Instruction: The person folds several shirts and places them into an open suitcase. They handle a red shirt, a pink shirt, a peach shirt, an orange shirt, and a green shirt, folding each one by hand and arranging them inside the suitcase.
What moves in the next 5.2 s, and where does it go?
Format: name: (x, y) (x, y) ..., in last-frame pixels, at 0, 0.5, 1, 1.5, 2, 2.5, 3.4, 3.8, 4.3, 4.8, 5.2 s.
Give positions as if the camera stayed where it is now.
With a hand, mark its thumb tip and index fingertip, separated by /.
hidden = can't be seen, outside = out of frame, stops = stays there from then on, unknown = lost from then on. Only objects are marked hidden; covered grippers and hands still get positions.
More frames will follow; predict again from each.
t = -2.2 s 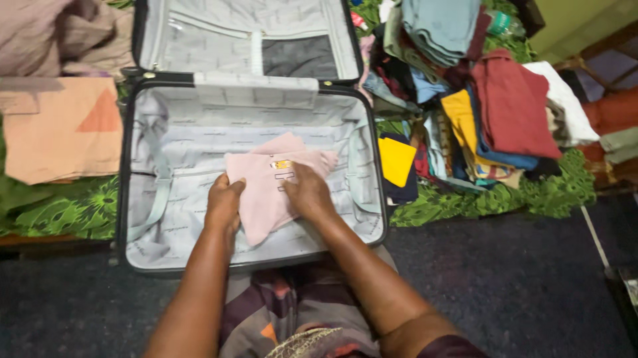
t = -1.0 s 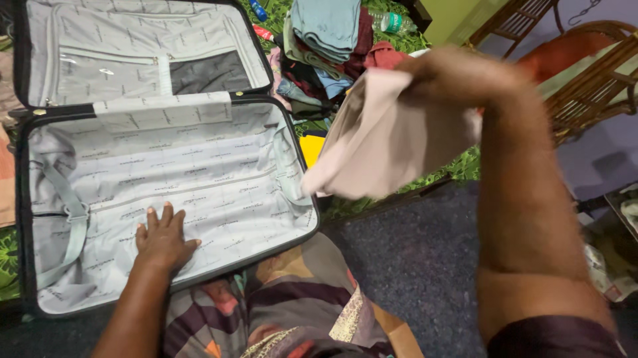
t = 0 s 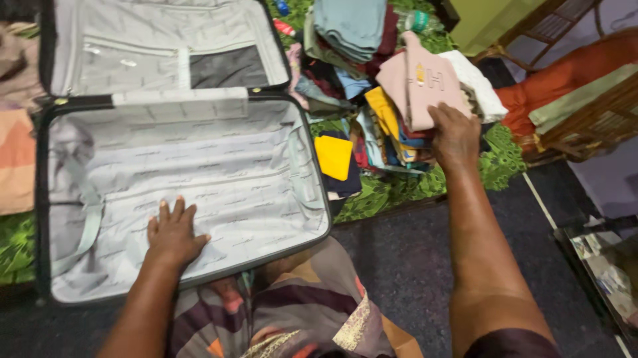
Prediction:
pink shirt with H print: (424, 85) (376, 111) stops
peach patterned shirt: (16, 161) (16, 161) (16, 161) (16, 161) outside outside (190, 160) (220, 204) (262, 141) (218, 205) (213, 209)
left hand: (208, 239)/(193, 206) (212, 241)/(197, 208) (27, 172)/outside outside outside outside (184, 162)/(176, 147) (203, 198)/(201, 185) (165, 184)/(174, 181) (184, 206)/(174, 208) (177, 215)/(169, 217)
right hand: (441, 125)/(431, 111) (342, 163)/(336, 153) (238, 233)/(238, 193) (238, 237)/(236, 196) (236, 237)/(236, 196) (237, 238)/(236, 196) (235, 224)/(235, 192) (289, 179)/(258, 180) (266, 165)/(259, 141) (212, 241)/(208, 214) (206, 214)/(205, 185)

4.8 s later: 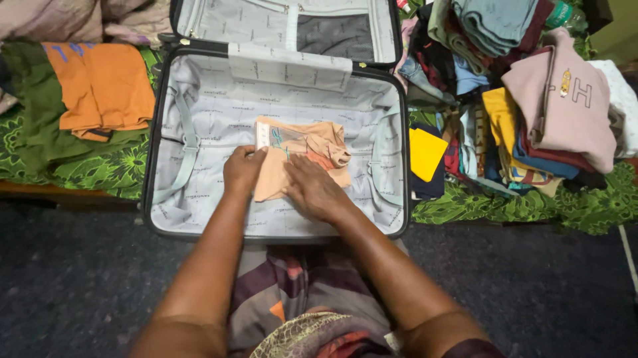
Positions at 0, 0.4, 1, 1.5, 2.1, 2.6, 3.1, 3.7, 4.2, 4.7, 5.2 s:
peach patterned shirt: (302, 157) (297, 161) (297, 163) (295, 168) (294, 169) (301, 166) (293, 168) (294, 169) (294, 164) (291, 171) (299, 169)
left hand: (263, 150)/(253, 150) (256, 157)/(248, 158) (256, 166)/(255, 142) (264, 171)/(254, 146) (262, 173)/(254, 147) (262, 175)/(255, 147) (262, 171)/(255, 146) (268, 170)/(256, 144) (312, 165)/(301, 134) (267, 144)/(265, 124) (270, 145)/(270, 126)
right hand: (285, 191)/(286, 163) (283, 163)/(287, 133) (356, 122)/(356, 109) (352, 138)/(351, 135) (343, 149)/(356, 144) (266, 190)/(273, 152) (341, 145)/(358, 127) (298, 163)/(307, 134) (300, 165)/(306, 134) (298, 165)/(306, 135) (259, 208)/(252, 175)

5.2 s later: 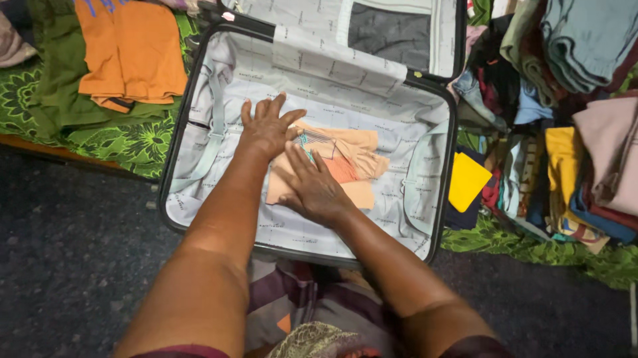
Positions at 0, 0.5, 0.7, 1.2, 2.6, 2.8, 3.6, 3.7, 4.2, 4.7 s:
peach patterned shirt: (329, 167) (323, 168) (322, 167) (327, 161) (374, 80) (346, 126) (345, 155) (349, 157) (343, 161) (348, 164)
left hand: (299, 132)/(303, 112) (299, 132)/(301, 111) (298, 131)/(299, 109) (298, 136)/(281, 96) (323, 92)/(339, 94) (302, 151)/(311, 149) (333, 143)/(331, 111) (332, 152)/(330, 119) (338, 174)/(314, 118) (321, 170)/(308, 117)
right hand: (279, 200)/(277, 163) (294, 237)/(282, 219) (313, 241)/(301, 228) (362, 170)/(378, 121) (415, 117)/(409, 101) (384, 163)/(375, 140) (334, 152)/(345, 117) (312, 156)/(326, 123) (370, 148)/(388, 130) (317, 169)/(324, 140)

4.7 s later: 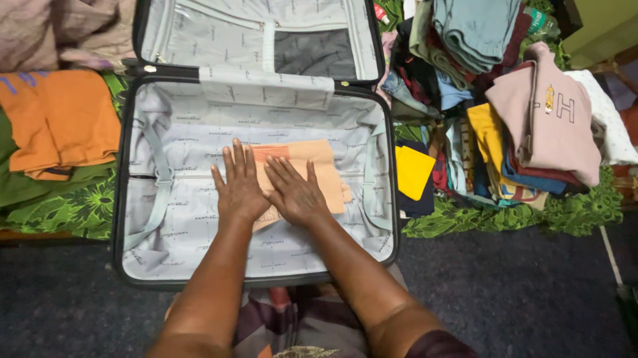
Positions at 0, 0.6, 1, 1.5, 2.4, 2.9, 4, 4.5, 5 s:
peach patterned shirt: (297, 181) (290, 178) (291, 179) (295, 180) (280, 177) (286, 180) stops
left hand: (273, 192)/(247, 145) (287, 191)/(245, 144) (288, 192)/(245, 144) (281, 193)/(246, 142) (259, 244)/(272, 210) (276, 198)/(253, 152) (278, 218)/(249, 151) stops
right hand: (266, 193)/(269, 163) (322, 162)/(323, 151) (318, 171)/(320, 166) (274, 189)/(283, 156) (308, 169)/(327, 144) (309, 172)/(326, 146) (308, 163)/(323, 140) (261, 185)/(269, 152) (315, 164)/(337, 144)

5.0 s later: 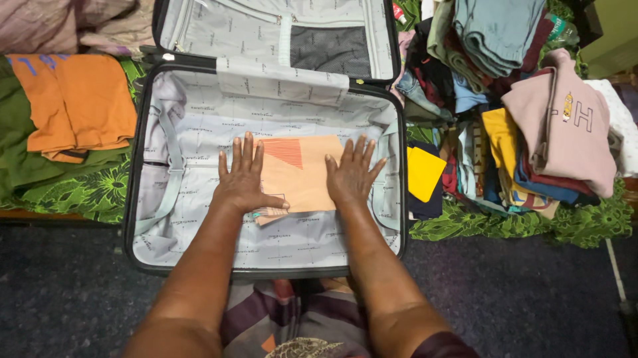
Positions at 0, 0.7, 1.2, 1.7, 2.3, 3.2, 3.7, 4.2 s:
peach patterned shirt: (299, 175) (299, 176) (298, 176) (299, 173) (293, 167) (291, 159) (305, 170) (329, 181)
left hand: (286, 212)/(258, 142) (287, 211)/(259, 141) (287, 209)/(259, 142) (287, 208)/(259, 141) (257, 166)/(249, 136) (253, 181)/(259, 167) (315, 139)/(311, 139) (327, 140)/(342, 139)
right hand: (324, 158)/(348, 139) (296, 158)/(312, 134) (310, 166)/(329, 139) (304, 169)/(322, 142) (331, 182)/(345, 158) (334, 173)/(351, 153) (391, 167)/(353, 152) (388, 174)/(337, 158)

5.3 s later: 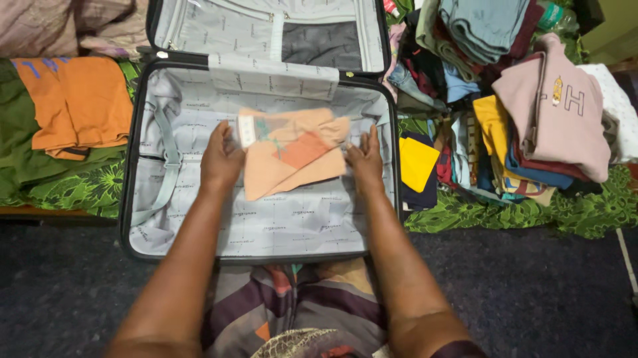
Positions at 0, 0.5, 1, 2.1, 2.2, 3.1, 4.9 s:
peach patterned shirt: (292, 151) (295, 158) (293, 162) (295, 157) (293, 153) (296, 154) outside
left hand: (247, 150)/(227, 121) (279, 185)/(257, 133) (283, 190)/(257, 134) (275, 176)/(244, 127) (264, 161)/(229, 127) (257, 166)/(267, 176) (245, 182)/(245, 172)
right hand: (349, 146)/(372, 126) (258, 161)/(262, 134) (305, 143)/(312, 129) (341, 173)/(337, 169) (340, 169)/(336, 162) (272, 211)/(273, 175) outside

